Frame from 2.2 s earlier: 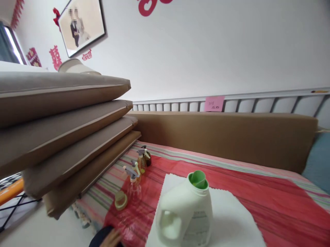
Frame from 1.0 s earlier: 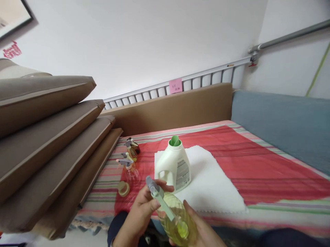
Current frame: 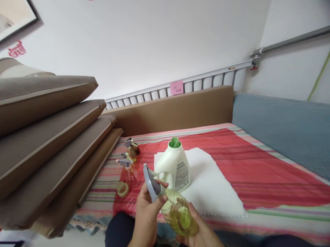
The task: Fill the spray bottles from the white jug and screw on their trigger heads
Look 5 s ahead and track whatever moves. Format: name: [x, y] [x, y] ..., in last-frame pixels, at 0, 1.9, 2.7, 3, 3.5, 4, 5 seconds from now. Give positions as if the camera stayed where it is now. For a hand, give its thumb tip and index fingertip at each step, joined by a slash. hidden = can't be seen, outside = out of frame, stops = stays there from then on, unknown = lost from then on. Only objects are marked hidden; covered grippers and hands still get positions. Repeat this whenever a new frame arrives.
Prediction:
yellow ribbed spray bottle: [179, 214] hidden [242, 194] [253, 179] [242, 146] [239, 145] [239, 141]
grey and pale green trigger head: [153, 184] [137, 175] [151, 153] [153, 152] [160, 153] [164, 152] [164, 153]
white jug with green spout: [174, 167] [174, 167] [179, 163] [177, 168] [182, 172] stops
left hand: [165, 194]/[160, 184] [149, 171]/[150, 168] [161, 152]/[161, 156] [163, 153]/[162, 157] [170, 155]/[168, 159] [174, 154]/[171, 157] [173, 155]/[171, 157]

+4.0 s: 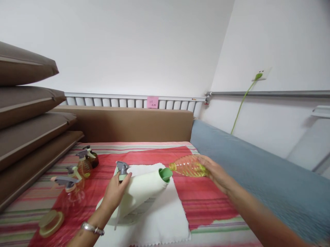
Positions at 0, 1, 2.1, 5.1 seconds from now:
yellow ribbed spray bottle: [190, 166] [190, 163] [166, 159] [123, 244]
grey and pale green trigger head: [122, 169] [122, 170] [117, 173] [39, 195]
white jug with green spout: [140, 194] [138, 194] [134, 196] [133, 181]
left hand: [132, 173]/[129, 175] [130, 174]/[129, 175] [125, 177]/[125, 177] [62, 187]/[64, 184]
right hand: [197, 157]/[193, 156] [194, 154]/[194, 148] [164, 167]/[161, 142] [139, 231]/[133, 227]

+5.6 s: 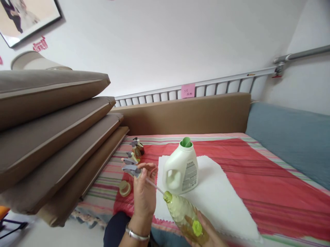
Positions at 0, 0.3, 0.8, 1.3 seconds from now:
grey and pale green trigger head: [133, 171] [156, 186] [157, 191] [151, 187]
left hand: [146, 169]/[146, 167] [162, 186]/[168, 181] [169, 197]/[171, 190] [164, 190]/[167, 189]
right hand: [200, 210]/[191, 206] [197, 203]/[186, 198] [196, 204]/[187, 200] [200, 227]/[199, 198]

